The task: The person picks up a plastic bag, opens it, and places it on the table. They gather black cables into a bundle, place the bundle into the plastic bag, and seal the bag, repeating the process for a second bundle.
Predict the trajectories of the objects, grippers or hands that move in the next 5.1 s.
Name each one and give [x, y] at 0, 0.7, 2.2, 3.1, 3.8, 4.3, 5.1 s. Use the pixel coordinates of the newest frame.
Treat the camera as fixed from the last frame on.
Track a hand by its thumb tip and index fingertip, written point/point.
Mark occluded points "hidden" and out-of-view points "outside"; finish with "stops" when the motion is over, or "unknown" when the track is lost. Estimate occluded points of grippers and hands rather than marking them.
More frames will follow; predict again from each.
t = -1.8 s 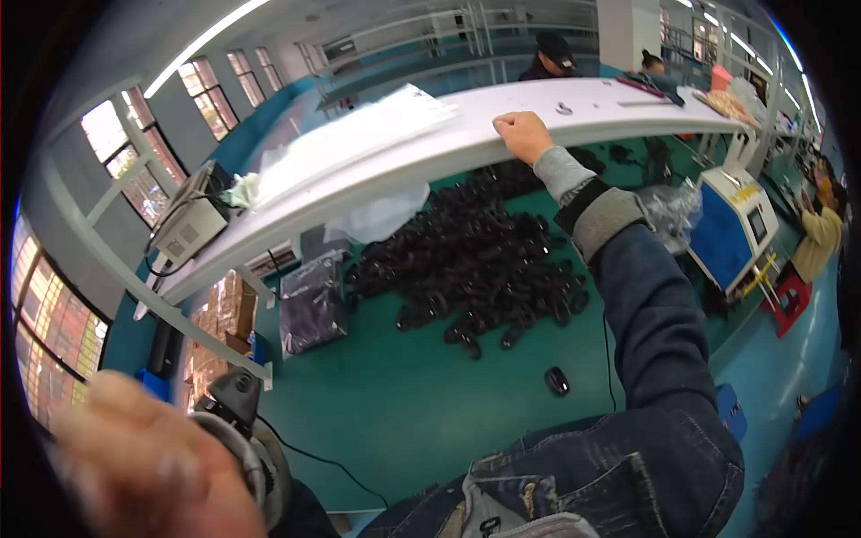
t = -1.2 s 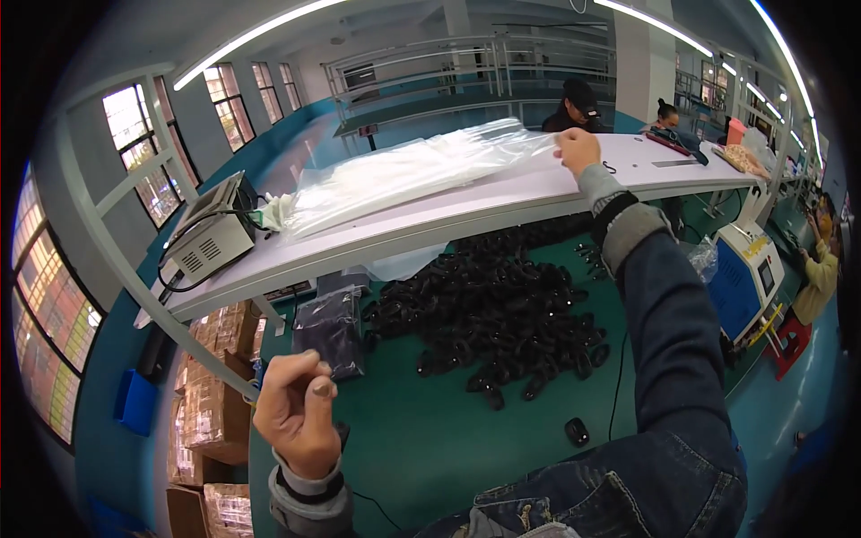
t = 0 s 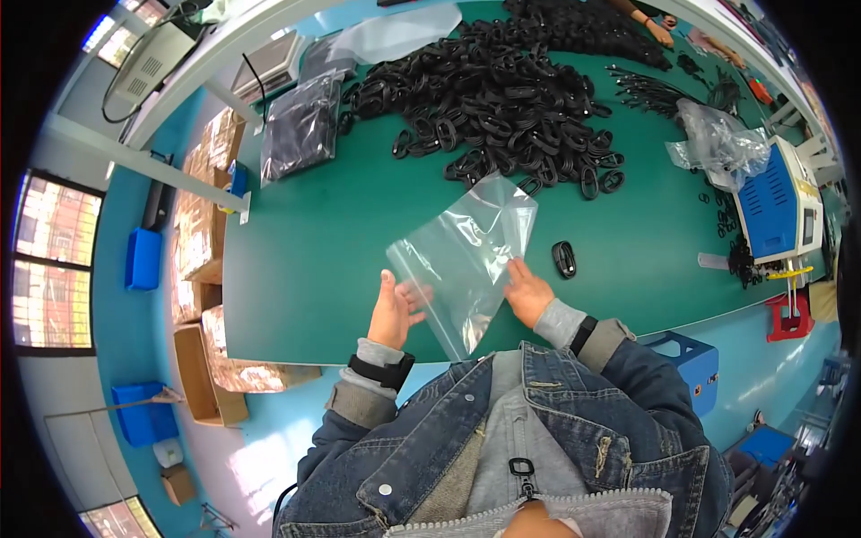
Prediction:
clear plastic zip bag: [464, 262] [479, 251] [525, 270] [513, 269] [514, 237] [439, 214] [455, 198]
left hand: [405, 277]/[427, 283] [488, 286]/[485, 292] [522, 271]/[518, 298] [524, 300]/[515, 318] [533, 307]/[522, 320] [536, 318]/[522, 325] [358, 234]/[339, 220]
right hand: [509, 301]/[511, 292] [487, 312]/[486, 291] [521, 289]/[522, 296] [528, 297]/[529, 307] [523, 287]/[520, 259] [490, 176]/[448, 174] [518, 186]/[480, 192]

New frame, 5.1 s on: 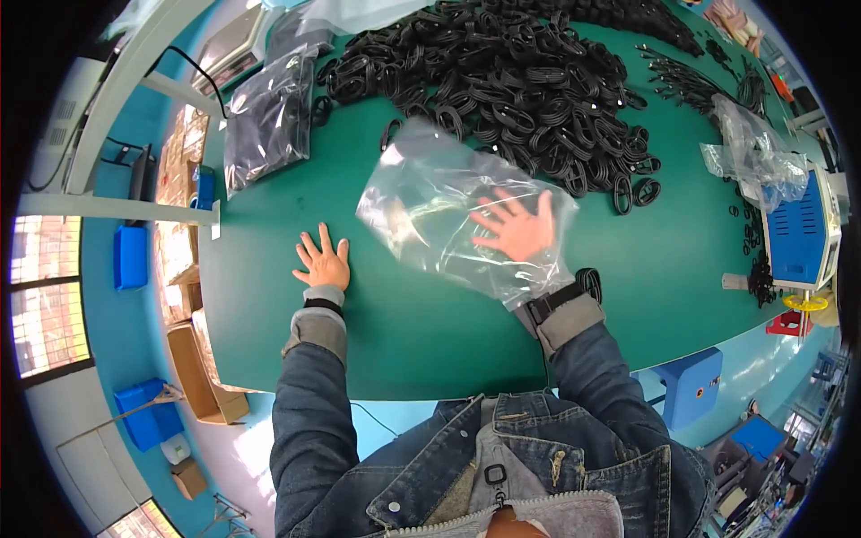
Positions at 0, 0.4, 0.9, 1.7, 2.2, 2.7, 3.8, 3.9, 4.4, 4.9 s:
clear plastic zip bag: [460, 215] [435, 245] [419, 272] [405, 271] [411, 267] [406, 270] [400, 277] [405, 277] [402, 265] [393, 264]
left hand: [343, 245]/[319, 228] [362, 216]/[350, 188] [353, 222]/[345, 198] outside outside outside [174, 449]/[143, 418] [176, 435]/[148, 394] [456, 352]/[429, 325] [448, 353]/[435, 327]
right hand: [534, 190]/[486, 193] [442, 241]/[411, 264] [459, 361]/[446, 357] [455, 364]/[437, 359] [452, 358]/[439, 355] [452, 352]/[443, 353] [463, 335]/[458, 335] [461, 338]/[457, 339] [447, 341]/[444, 349] [467, 256]/[467, 231]

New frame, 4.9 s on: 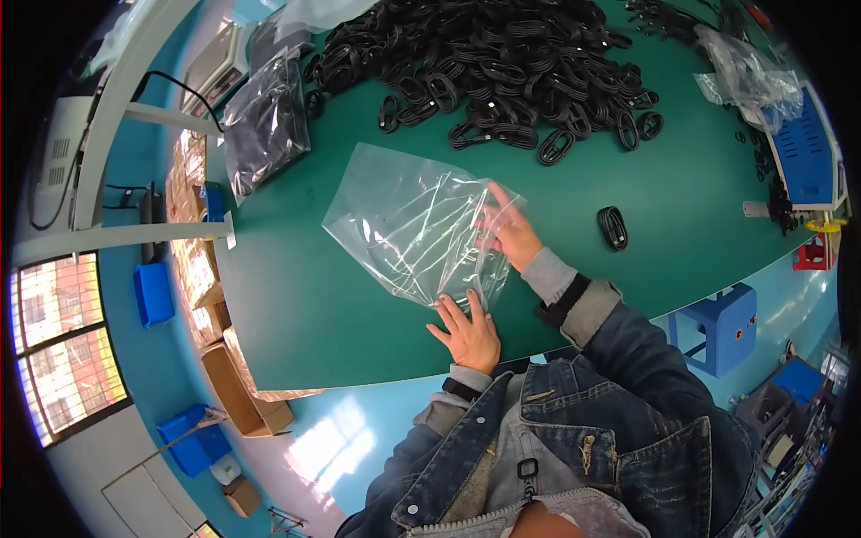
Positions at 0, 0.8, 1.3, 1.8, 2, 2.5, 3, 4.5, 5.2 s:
bundle of coiled black cable: [612, 227] [612, 227] [612, 227] [612, 227] [612, 227] [629, 240] [580, 203] [565, 201] [570, 195]
left hand: [487, 317]/[471, 292] [341, 230]/[335, 203] [316, 237]/[336, 200] [286, 243]/[280, 216] [271, 275]/[259, 272] [597, 248]/[606, 269] [561, 168]/[568, 173] [546, 188]/[543, 178] [548, 191]/[537, 172]
right hand: [494, 213]/[490, 189] [503, 188]/[503, 169] [493, 197]/[493, 170] [485, 201]/[484, 174] [492, 233]/[479, 217] [607, 235]/[611, 217] [609, 169]/[621, 152] [566, 198]/[556, 192] [583, 184]/[574, 162]

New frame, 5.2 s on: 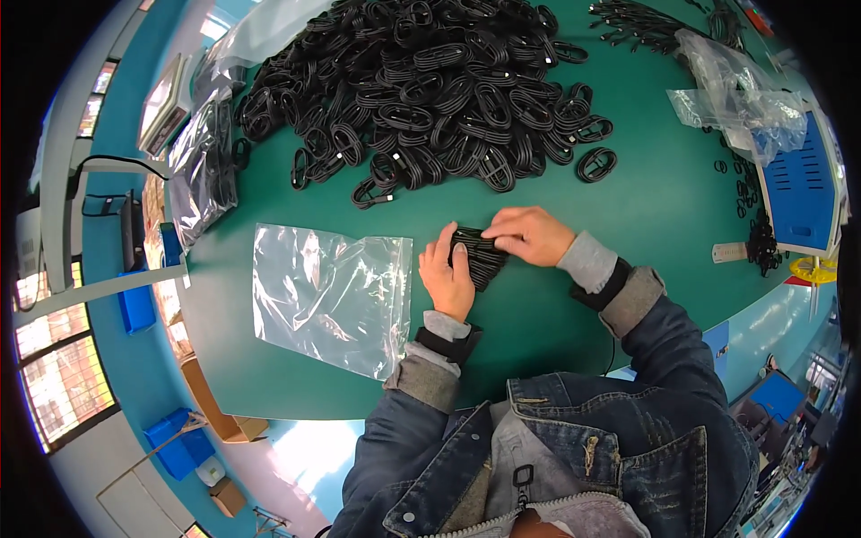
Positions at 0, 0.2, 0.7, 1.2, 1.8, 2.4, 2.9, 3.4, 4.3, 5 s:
clear plastic zip bag: [332, 299] [332, 299] [332, 299] [332, 299] [332, 299] [332, 299] [325, 297] [307, 315] [332, 339] [333, 327]
bundle of coiled black cable: [479, 256] [483, 256] [482, 257] [481, 269] [475, 272] [477, 269] [456, 288] [386, 305] [283, 292] [278, 278]
left hand: [457, 249]/[446, 227] [460, 247]/[455, 223] [457, 248]/[455, 224] [454, 264]/[444, 236] [457, 257]/[446, 222] [461, 251]/[452, 222] [391, 337]/[370, 326] [360, 357]/[354, 352] [386, 398]/[376, 393] [368, 379]/[382, 391]
right hand: [496, 240]/[484, 218] [498, 185]/[495, 162] [532, 208]/[523, 187] [491, 251]/[477, 237] [478, 308]/[481, 226] [476, 294]/[481, 226] [466, 311]/[466, 257] [407, 325]/[391, 274] [302, 309]/[299, 259] [293, 300]/[299, 241]

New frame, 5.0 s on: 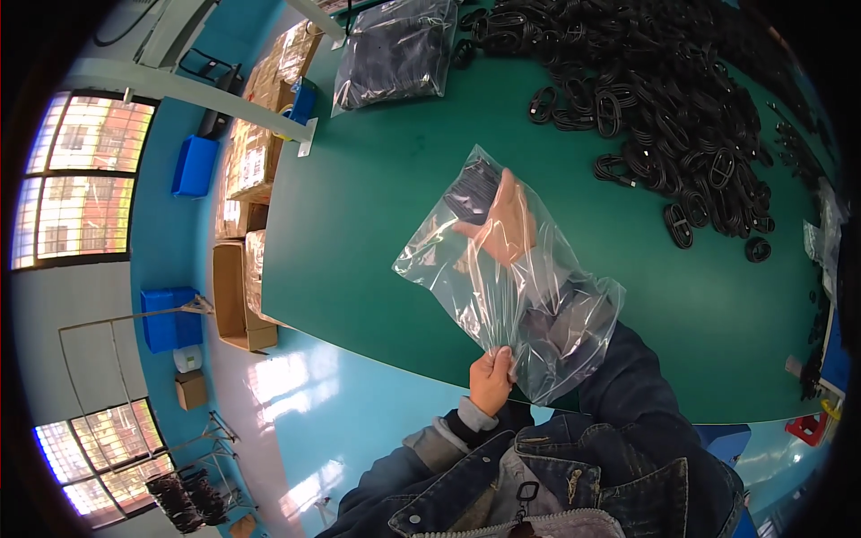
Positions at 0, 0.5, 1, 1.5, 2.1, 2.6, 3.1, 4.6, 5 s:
bundle of coiled black cable: [474, 192] [483, 189] [478, 185] [482, 186] [477, 189] [480, 188] [482, 187] [476, 190] [491, 193]
left hand: [504, 348]/[512, 366] [504, 344]/[511, 362] [499, 344]/[506, 358] outside outside [359, 261]/[384, 289] outside/[570, 495] outside outside
right hand: [461, 225]/[508, 170] [490, 215]/[516, 169] [489, 216]/[508, 183] [506, 225]/[512, 192] [500, 230]/[504, 197] [514, 226]/[515, 196] [516, 227]/[518, 196] [509, 233]/[508, 202] [506, 234]/[506, 205]

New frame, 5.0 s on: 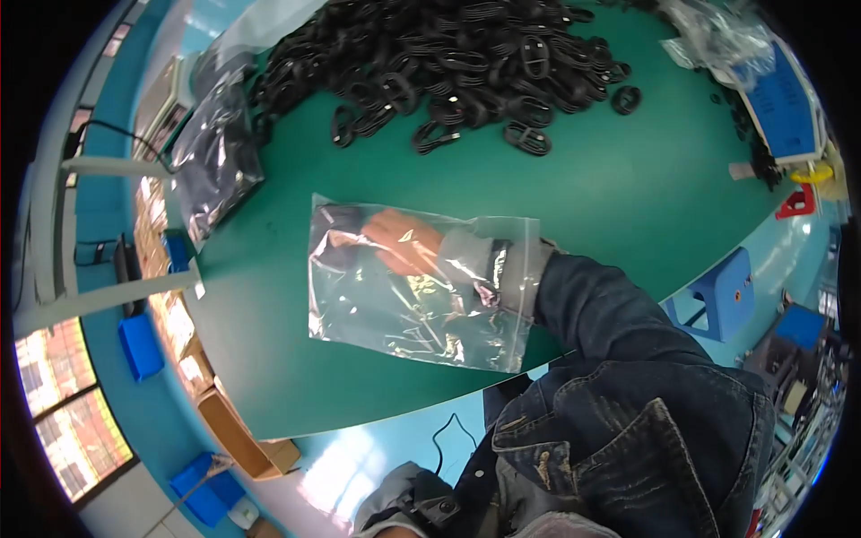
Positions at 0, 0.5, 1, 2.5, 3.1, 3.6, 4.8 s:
clear plastic zip bag: [420, 285] [428, 274] [420, 277] [400, 284] stops
bundle of coiled black cable: hidden hidden hidden [534, 141] [539, 172] [537, 178] [531, 178]
left hand: outside outside [299, 362]/[304, 346] [518, 186]/[506, 180] [508, 157]/[498, 148] [504, 157]/[499, 147] [505, 160]/[488, 142]
right hand: [382, 255]/[364, 232] [407, 260]/[384, 235] [424, 273]/[398, 244] [532, 159]/[530, 135] [547, 158]/[546, 145] [541, 165]/[543, 154] [535, 128]/[530, 106]

